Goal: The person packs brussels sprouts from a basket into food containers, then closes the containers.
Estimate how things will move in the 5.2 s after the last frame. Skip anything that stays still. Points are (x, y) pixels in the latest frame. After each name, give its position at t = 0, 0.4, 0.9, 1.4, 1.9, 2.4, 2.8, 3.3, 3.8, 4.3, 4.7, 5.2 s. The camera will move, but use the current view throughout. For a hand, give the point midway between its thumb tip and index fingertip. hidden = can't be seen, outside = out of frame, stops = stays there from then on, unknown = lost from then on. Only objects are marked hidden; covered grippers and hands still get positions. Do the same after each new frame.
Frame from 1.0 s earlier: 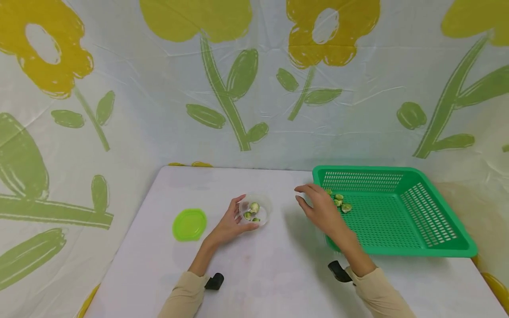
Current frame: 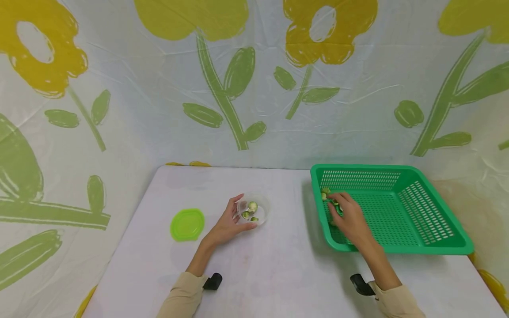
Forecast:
halved green brussels sprout: (334, 224) (334, 224) (334, 223) (334, 223) (334, 222) (336, 216) (336, 206) (333, 193) (320, 187) (300, 187) (286, 190) (270, 194)
right hand: (330, 203) (330, 209) (331, 220) (332, 226) (333, 224) (335, 218) (335, 208) (332, 195) (319, 191) (298, 191) (284, 192) (269, 196)

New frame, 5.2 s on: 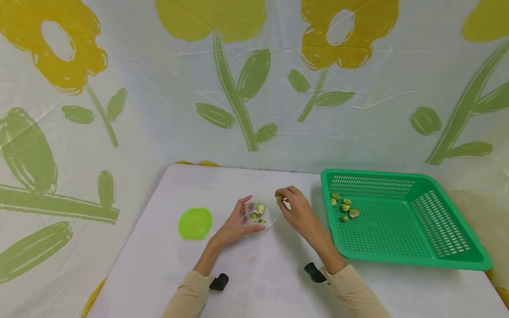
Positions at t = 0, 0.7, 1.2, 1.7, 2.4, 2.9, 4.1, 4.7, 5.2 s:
halved green brussels sprout: (279, 197) (267, 207) (266, 212) (264, 217) (263, 217) (269, 219) stops
right hand: (278, 199) (265, 209) (264, 214) (267, 217) (267, 217) (271, 210) (324, 183) (339, 184) (347, 195)

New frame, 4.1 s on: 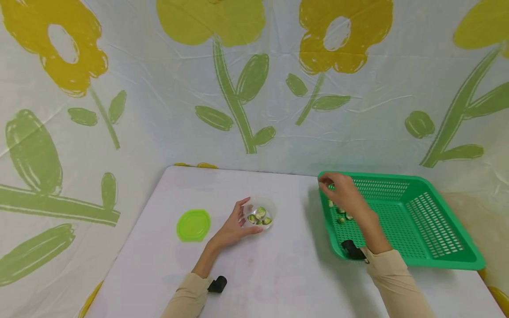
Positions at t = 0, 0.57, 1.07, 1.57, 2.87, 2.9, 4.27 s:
pale green brussels sprout: (344, 203) (344, 203) (344, 203) (343, 200) (349, 195) (349, 195) (318, 187)
right hand: (321, 185) (336, 185) (344, 197) (346, 201) (349, 197) (349, 196) (317, 188)

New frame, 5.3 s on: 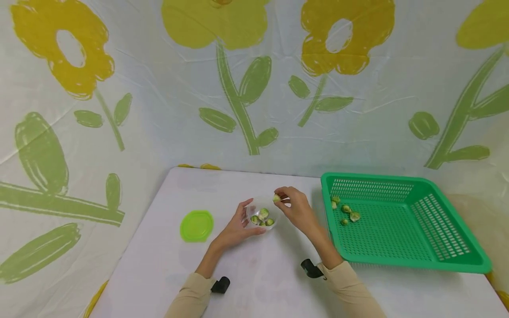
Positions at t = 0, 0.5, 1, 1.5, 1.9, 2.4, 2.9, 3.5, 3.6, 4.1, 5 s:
pale green brussels sprout: (277, 200) (263, 204) (257, 208) (257, 210) stops
right hand: (276, 199) (262, 206) (257, 210) (257, 212) (258, 213) (262, 210) (276, 203) (299, 189) (304, 187) (325, 183) (339, 191)

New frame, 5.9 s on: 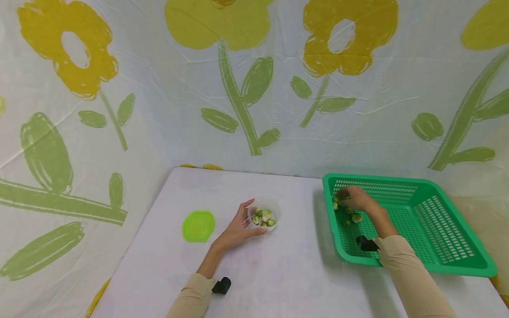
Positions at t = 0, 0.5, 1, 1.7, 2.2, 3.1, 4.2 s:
small green brussels sprout: (338, 201) (339, 201) (341, 194) (341, 186) (330, 187) (304, 195) (270, 210)
right hand: (342, 201) (341, 203) (341, 196) (342, 188) (332, 189) (305, 198) (270, 211)

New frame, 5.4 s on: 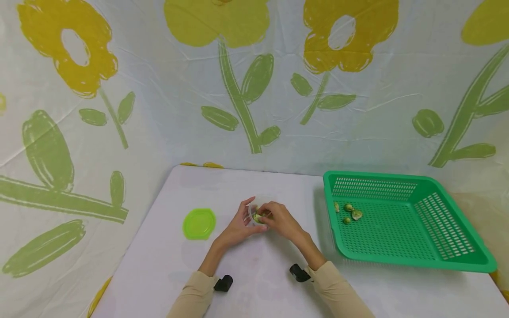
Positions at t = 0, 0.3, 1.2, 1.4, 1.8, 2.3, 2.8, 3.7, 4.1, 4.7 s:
right hand: (259, 218) (260, 217) (282, 205) (294, 200) (313, 196) (336, 195) (347, 201) (355, 211) (356, 214) (358, 217)

